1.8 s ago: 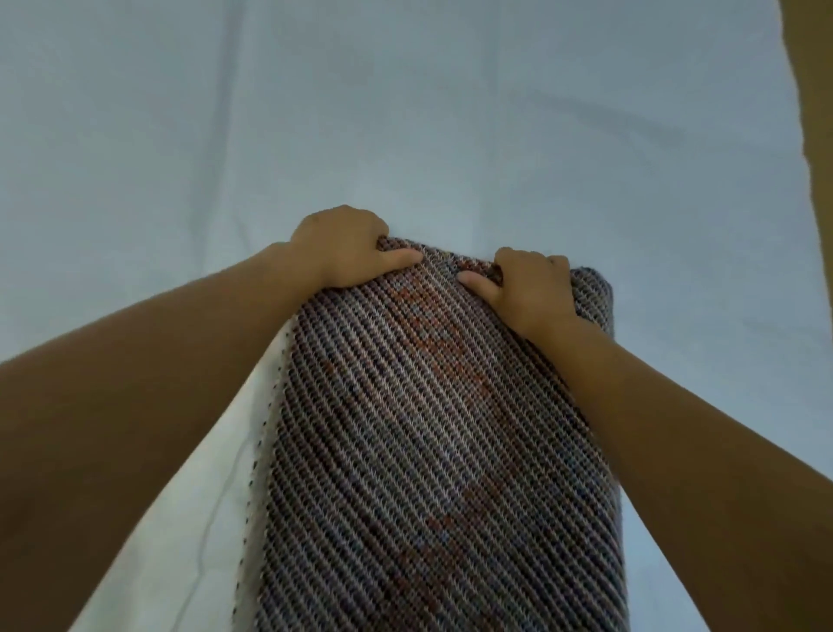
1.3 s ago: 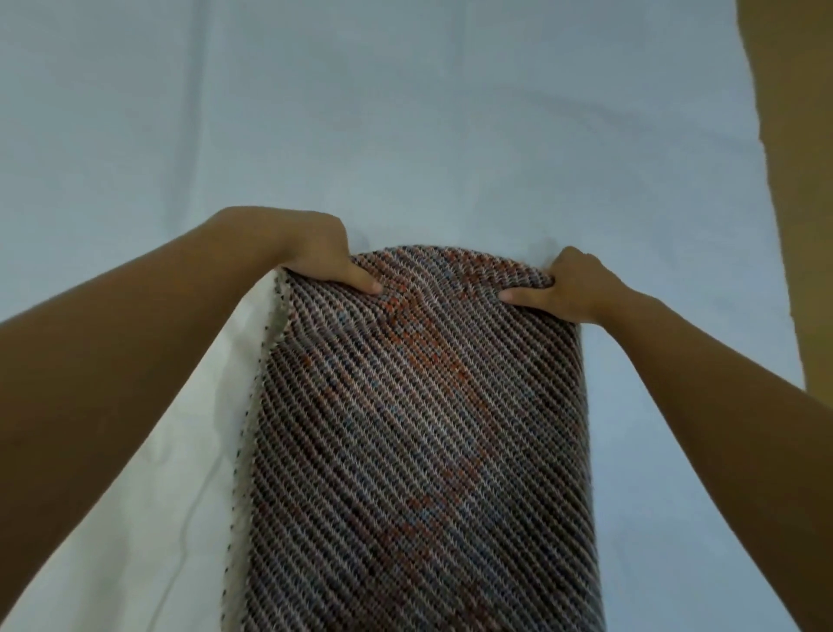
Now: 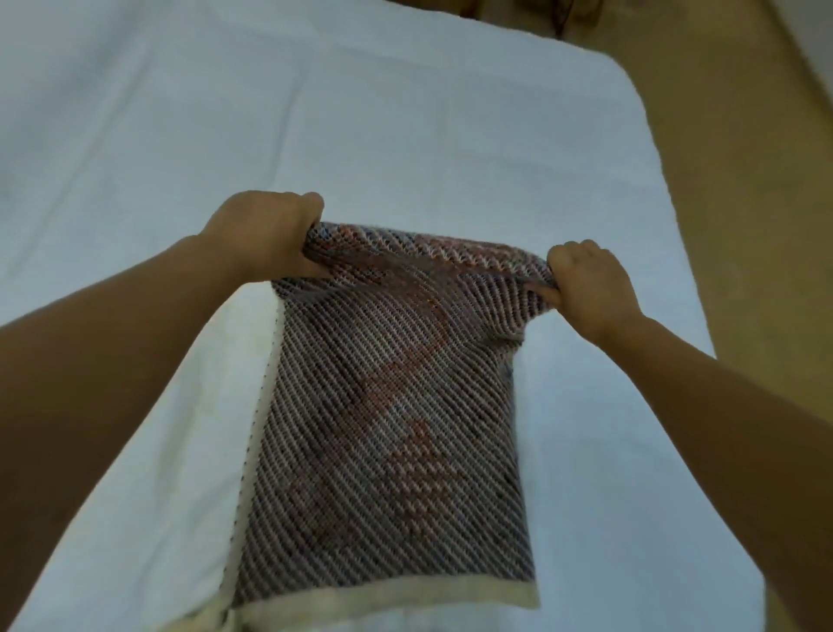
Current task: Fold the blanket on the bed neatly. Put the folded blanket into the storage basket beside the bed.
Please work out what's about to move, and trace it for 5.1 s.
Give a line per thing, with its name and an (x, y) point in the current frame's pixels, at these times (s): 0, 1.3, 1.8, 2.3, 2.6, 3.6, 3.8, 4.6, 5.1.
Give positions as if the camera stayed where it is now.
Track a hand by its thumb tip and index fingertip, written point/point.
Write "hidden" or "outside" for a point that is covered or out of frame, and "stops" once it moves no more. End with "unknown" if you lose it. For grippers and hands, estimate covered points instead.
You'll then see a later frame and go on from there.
brown-grey striped knit blanket: (397, 397) (400, 527) (401, 509) (388, 509) (387, 508) (387, 504) (397, 511) outside hidden
left hand: (329, 270)/(299, 232) (334, 501)/(326, 448) (412, 451)/(392, 385) (360, 444)/(346, 398) (331, 441)/(302, 392) (309, 478)/(264, 459) (322, 484)/(289, 462) outside unknown
right hand: (530, 280)/(560, 276) (497, 443)/(527, 445) (482, 386)/(481, 395) (378, 457)/(391, 410) (444, 443)/(467, 404) (468, 491)/(532, 478) (485, 501)/(499, 494) unknown

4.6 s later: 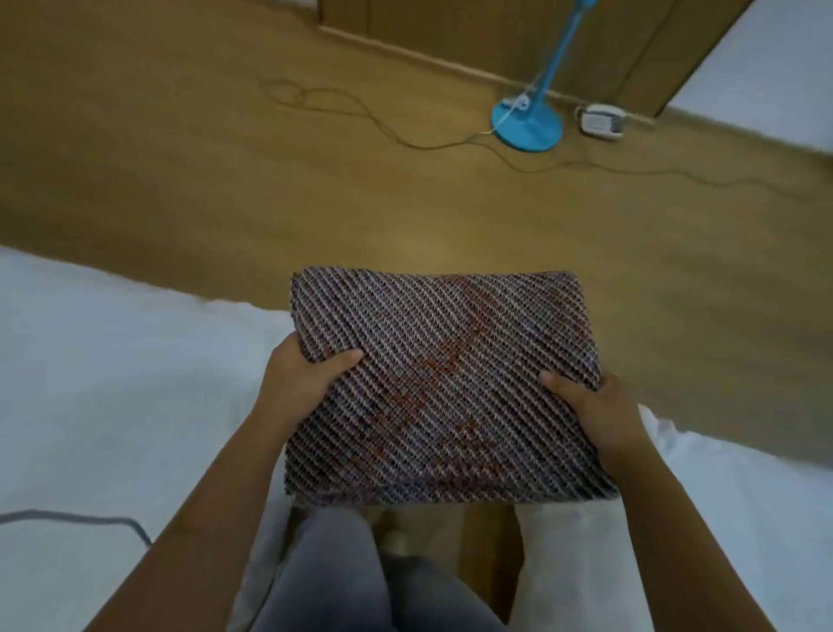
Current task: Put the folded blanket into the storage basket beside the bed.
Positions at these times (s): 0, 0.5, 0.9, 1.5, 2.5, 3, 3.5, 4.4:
brown-grey striped knit blanket: (445, 387) (711, 247) outside outside outside outside outside outside
left hand: (362, 346)/(338, 322) (672, 182)/(658, 169) outside outside outside outside outside outside
right hand: (537, 371)/(547, 358) (797, 301)/(803, 307) outside outside outside outside outside outside

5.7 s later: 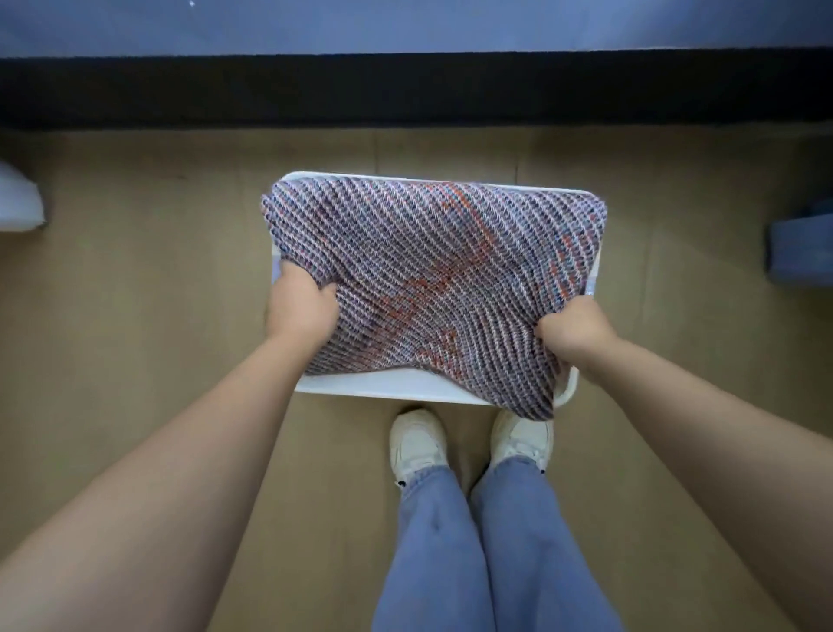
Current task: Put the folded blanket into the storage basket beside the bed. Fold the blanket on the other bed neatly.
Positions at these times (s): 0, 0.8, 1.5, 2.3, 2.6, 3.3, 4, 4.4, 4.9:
brown-grey striped knit blanket: (436, 280) (435, 299) hidden hidden hidden hidden hidden hidden hidden
left hand: (329, 281)/(301, 266) (337, 338)/(300, 280) unknown
right hand: (545, 325)/(543, 332) (515, 355)/(538, 331) unknown

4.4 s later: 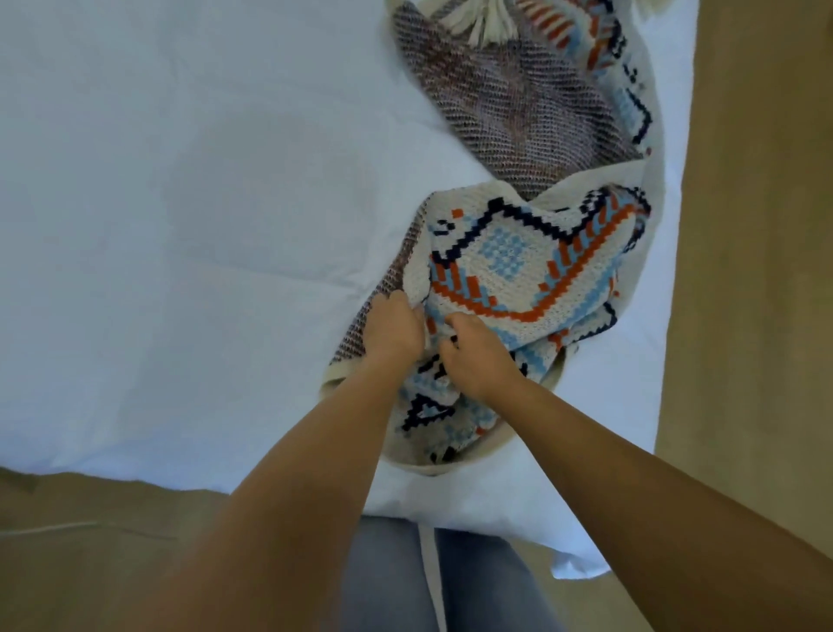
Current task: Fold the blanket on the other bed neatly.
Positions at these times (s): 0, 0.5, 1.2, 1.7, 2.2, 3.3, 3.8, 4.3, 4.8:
cream geometric-patterned blanket with tassels: (521, 228) (444, 237) (457, 236) (457, 236) (457, 243) (436, 270) stops
left hand: (414, 298)/(403, 307) (60, 371)/(56, 383) (263, 353)/(218, 311) (554, 376)/(535, 341) (534, 395)/(528, 384) (785, 496)/(753, 473) outside/(802, 302) (791, 106)/(758, 118) (660, 12)/(683, 18)
right hand: (441, 335)/(443, 325) (276, 368)/(268, 320) (348, 370)/(345, 321) (603, 366)/(591, 339) (562, 374)/(548, 352) (832, 578)/(811, 548) outside outside outside

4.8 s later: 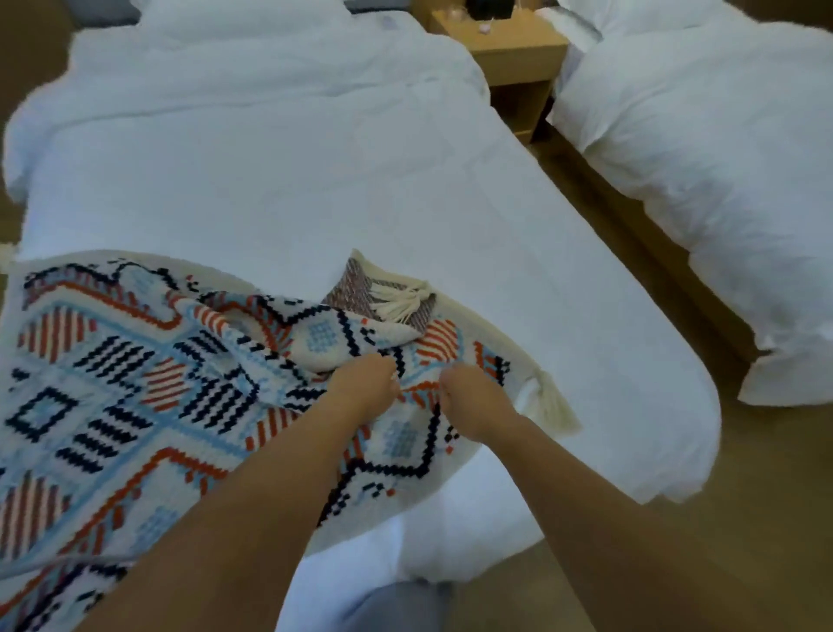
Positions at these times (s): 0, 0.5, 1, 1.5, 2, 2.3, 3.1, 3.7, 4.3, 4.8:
cream geometric-patterned blanket with tassels: (221, 397) (221, 397) (274, 401) (312, 405) (309, 414) (301, 395) (358, 331) (372, 317) (379, 322) (370, 350)
left hand: (393, 373)/(383, 384) (413, 343)/(405, 311) (465, 383)/(457, 370) (535, 407)/(518, 398) (452, 318)/(432, 297) (421, 261)/(412, 268) (475, 261)/(453, 252) (490, 257)/(476, 255) (522, 327)/(490, 310) (571, 451)/(553, 437)
right hand: (444, 384)/(450, 395) (463, 328)/(480, 321) (483, 348)/(497, 355) (538, 391)/(550, 389) (457, 313)/(454, 285) (430, 263)/(432, 259) (448, 198)/(454, 210) (472, 216)/(487, 203) (495, 302)/(512, 304) (552, 422)/(549, 423)

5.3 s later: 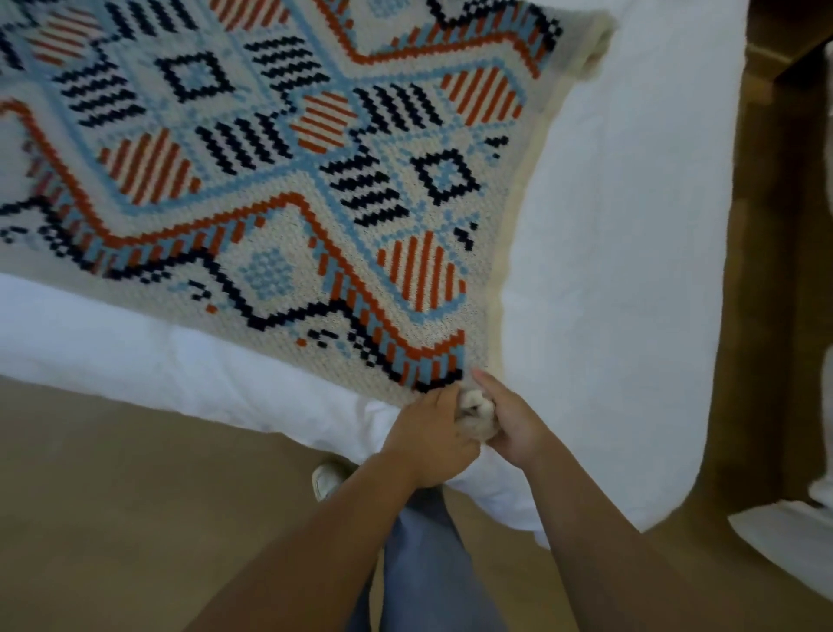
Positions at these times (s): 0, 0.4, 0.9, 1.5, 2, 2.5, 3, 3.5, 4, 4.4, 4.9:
cream geometric-patterned blanket with tassels: (241, 143) (192, 92) (69, 41) outside outside outside (99, 85) (58, 48) (58, 48) (58, 48) (128, 63)
left hand: (476, 432)/(462, 381) (439, 378)/(422, 352) (110, 258)/(123, 275) outside outside outside outside outside outside outside outside
right hand: (468, 370)/(448, 392) (404, 334)/(394, 349) (144, 238)/(131, 259) outside outside outside outside outside outside outside outside

